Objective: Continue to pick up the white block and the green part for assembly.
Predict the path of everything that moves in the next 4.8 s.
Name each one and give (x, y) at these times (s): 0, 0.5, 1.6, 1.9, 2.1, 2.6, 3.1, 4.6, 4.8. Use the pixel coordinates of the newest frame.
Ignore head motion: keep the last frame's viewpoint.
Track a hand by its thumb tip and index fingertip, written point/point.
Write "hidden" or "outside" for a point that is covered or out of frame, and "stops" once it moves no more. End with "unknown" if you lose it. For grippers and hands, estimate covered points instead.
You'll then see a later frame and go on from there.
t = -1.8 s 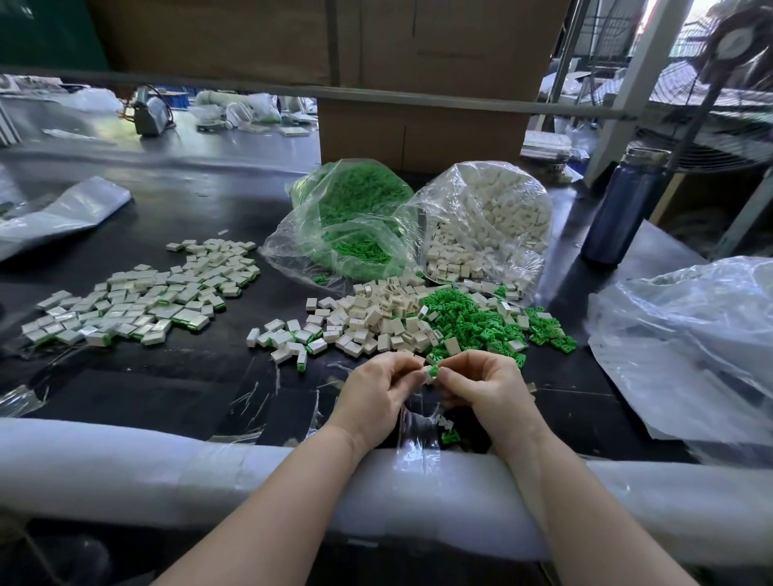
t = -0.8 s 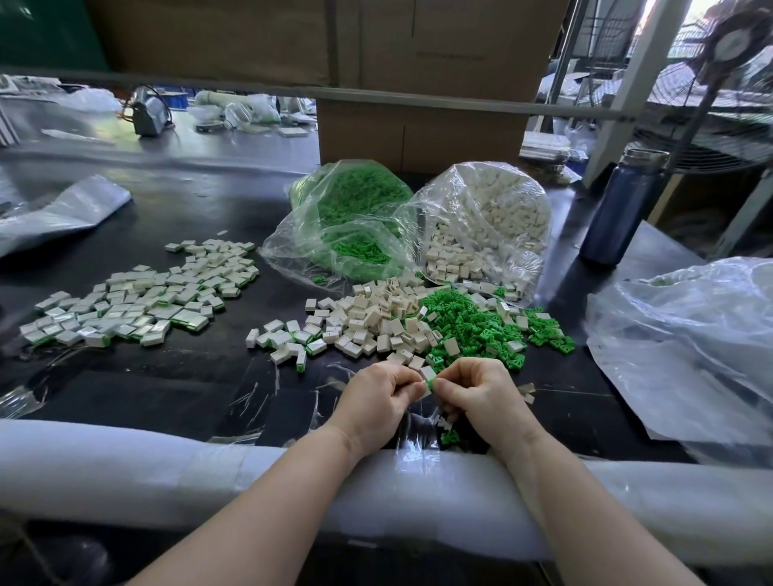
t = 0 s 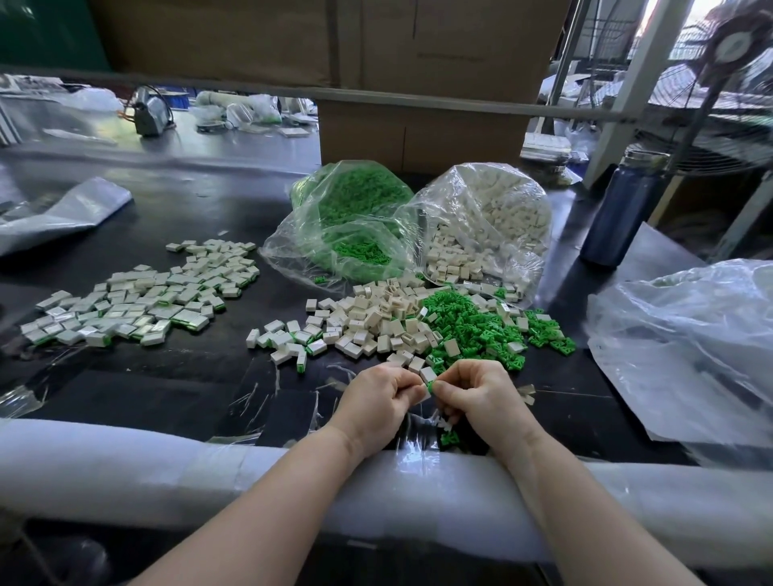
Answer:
white plastic block: (426, 384) hidden hidden hidden hidden hidden hidden (427, 373) (380, 352)
left hand: (426, 382)/(428, 387) (427, 381)/(430, 381) (435, 381)/(441, 371) (431, 388)/(443, 378) (432, 390)/(444, 381) (433, 394)/(446, 385) (435, 394)/(443, 386) (431, 379)/(435, 375) (392, 353)/(393, 342)
right hand: (428, 385)/(431, 394) (424, 388)/(430, 394) (420, 370)/(410, 380) (420, 375)/(410, 383) (423, 377)/(411, 384) (422, 380)/(411, 385) (422, 381)/(412, 386) (427, 370)/(429, 376) (437, 363)/(442, 371)

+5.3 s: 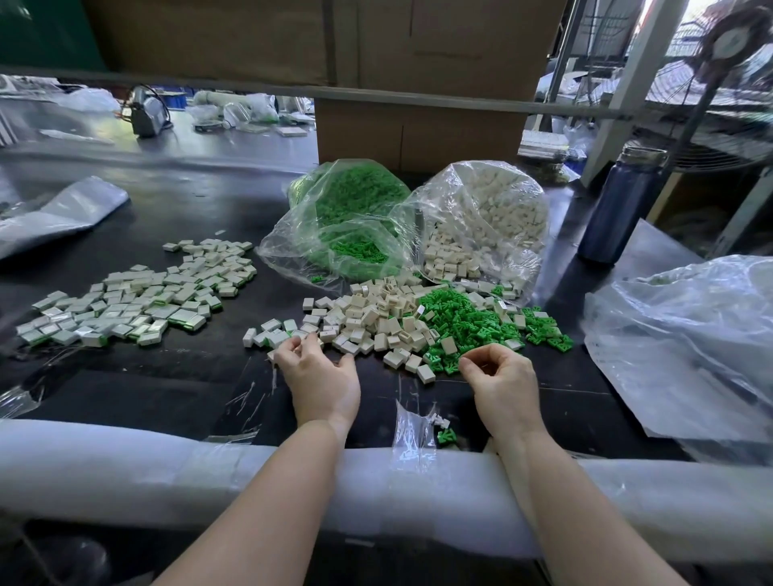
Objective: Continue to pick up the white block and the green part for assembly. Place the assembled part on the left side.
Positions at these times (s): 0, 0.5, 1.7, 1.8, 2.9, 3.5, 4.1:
white plastic block: (344, 348) (313, 346) stops
left hand: (343, 352)/(314, 333) (422, 377)/(433, 341) (421, 382)/(426, 365) (421, 379)/(426, 369) (407, 369)/(409, 362) (411, 368)/(411, 363) (418, 375)/(420, 369)
right hand: (458, 357)/(458, 361) (458, 366)/(459, 348) (450, 354)/(448, 360) (445, 361)/(448, 360) (426, 377)/(424, 370) (433, 369)/(430, 369) (424, 375)/(421, 372)

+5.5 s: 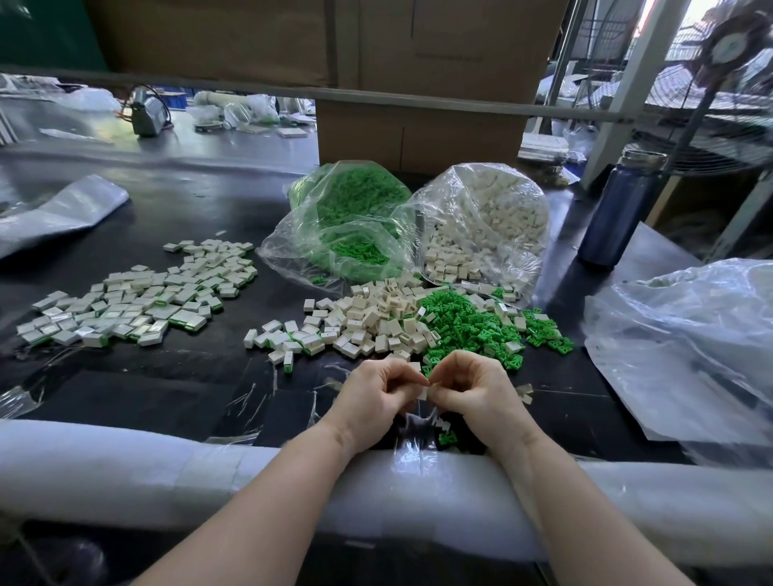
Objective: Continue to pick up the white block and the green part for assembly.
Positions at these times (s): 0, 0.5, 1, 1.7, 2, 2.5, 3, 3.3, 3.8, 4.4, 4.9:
white plastic block: (423, 393) (419, 374) (419, 381) (419, 378) (416, 378) (420, 378) (420, 378) hidden hidden hidden hidden
left hand: (423, 386)/(432, 386) (422, 369)/(423, 374) (421, 379)/(427, 387) (429, 379)/(430, 375) (423, 384)/(427, 380) (427, 377)/(435, 373) (425, 383)/(440, 376) (423, 386)/(442, 377) (424, 390)/(442, 382) stops
right hand: (423, 394)/(427, 385) (426, 375)/(426, 377) (424, 383)/(425, 388) (418, 380)/(426, 381) (418, 382)/(425, 383) (422, 362)/(407, 374) (416, 371)/(406, 379) (415, 374)/(408, 381) stops

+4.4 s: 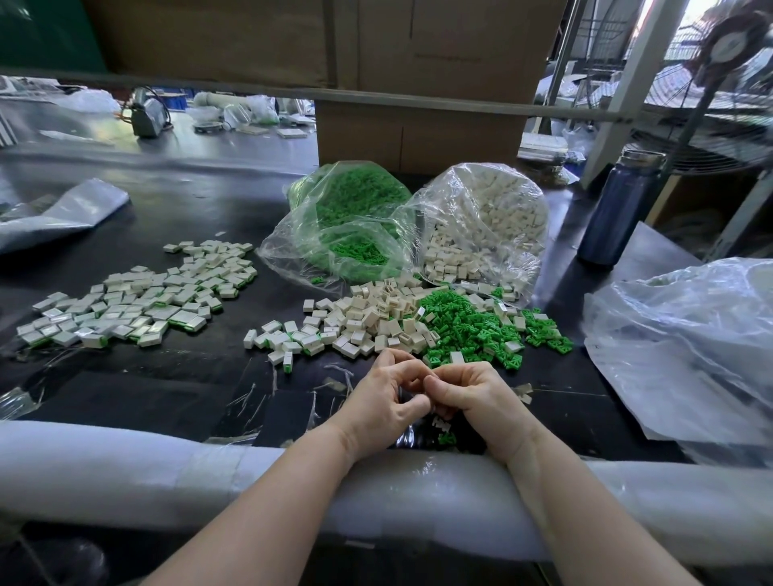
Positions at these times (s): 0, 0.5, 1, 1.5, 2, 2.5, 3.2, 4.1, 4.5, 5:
left hand: (427, 394)/(440, 387) (426, 393)/(440, 387) (429, 396)/(441, 387) (427, 394)/(441, 389) (431, 396)/(443, 390) (428, 392)/(441, 389) (428, 392)/(440, 388) (428, 392)/(441, 388) (431, 398)/(441, 391) (426, 376)/(431, 373)
right hand: (419, 383)/(409, 389) (419, 378)/(406, 384) (422, 382)/(410, 390) (421, 378)/(410, 387) (422, 382)/(412, 391) (422, 378)/(409, 387) (421, 378)/(410, 386) (421, 378)/(409, 386) (422, 383)/(413, 391) (428, 369)/(422, 363)

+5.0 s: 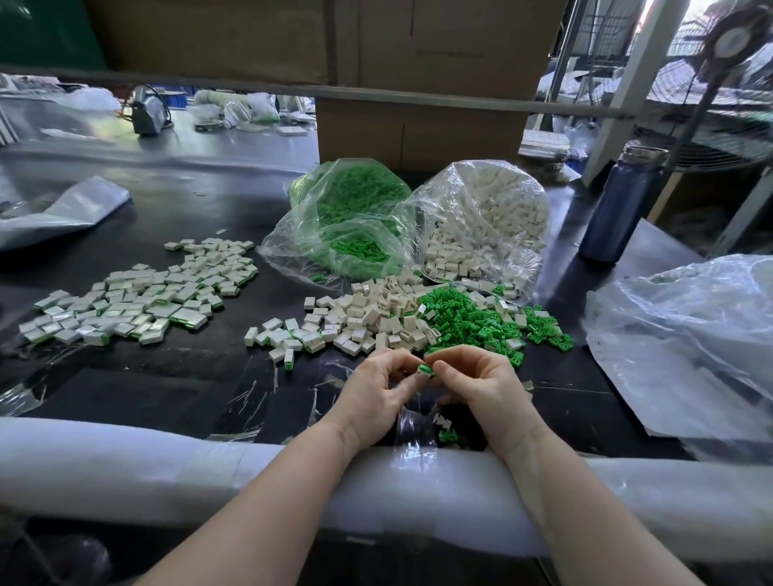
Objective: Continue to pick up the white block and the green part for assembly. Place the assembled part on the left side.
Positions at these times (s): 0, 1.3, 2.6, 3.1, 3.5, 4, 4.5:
white plastic block: (424, 369) hidden (325, 351) stops
green plastic clip: hidden hidden hidden hidden (463, 373) (439, 364) (433, 366)
left hand: (427, 374)/(432, 371) (351, 348)/(331, 330) (425, 378)/(429, 353) (414, 369)/(409, 349) (415, 372)/(410, 366) (412, 370)/(414, 364) (415, 370)/(418, 361)
right hand: (429, 366)/(423, 361) (462, 350)/(464, 363) (456, 367)/(447, 357) (445, 361)/(434, 347) (444, 369)/(445, 363) (438, 366)/(436, 361) (436, 365)/(435, 361)

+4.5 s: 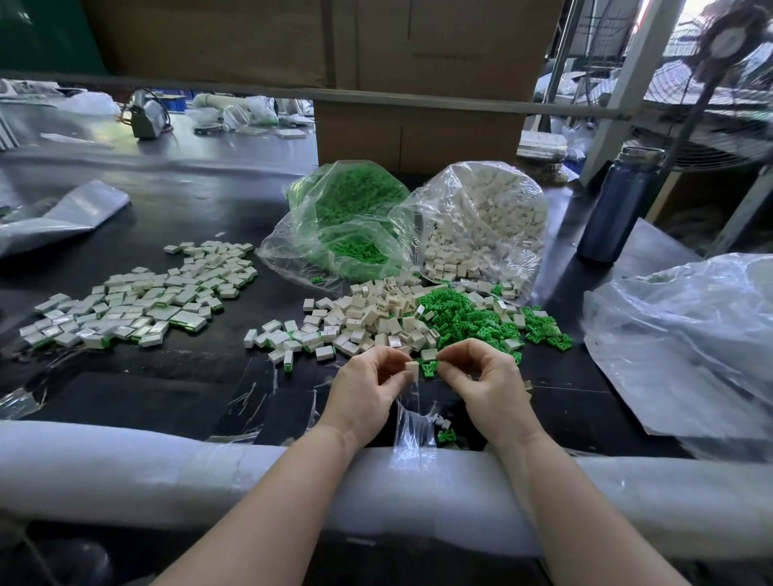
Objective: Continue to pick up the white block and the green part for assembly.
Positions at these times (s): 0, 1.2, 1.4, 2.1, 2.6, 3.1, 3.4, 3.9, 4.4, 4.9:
white plastic block: (412, 370) (421, 384) (420, 385) (419, 378) (418, 372) (419, 386) (419, 390) (420, 393) (419, 378) (419, 377)
green plastic clip: (431, 366) (427, 376) (426, 376) (430, 375) (426, 370) (425, 384) (425, 388) (426, 391) (426, 373) (428, 371)
left hand: (414, 371)/(417, 362) (418, 378)/(429, 378) (417, 378)/(427, 378) (426, 389)/(430, 369) (415, 368)/(422, 368) (416, 377)/(424, 375) (419, 382)/(424, 378) (420, 384)/(427, 381) (415, 373)/(425, 371) (416, 374)/(424, 371)
right hand: (435, 365)/(434, 361) (424, 384)/(426, 376) (423, 384)/(426, 379) (429, 376)/(431, 372) (424, 372)/(426, 380) (423, 383)/(425, 393) (423, 388)/(425, 397) (423, 390)/(426, 400) (425, 371)/(427, 379) (429, 367)/(431, 379)

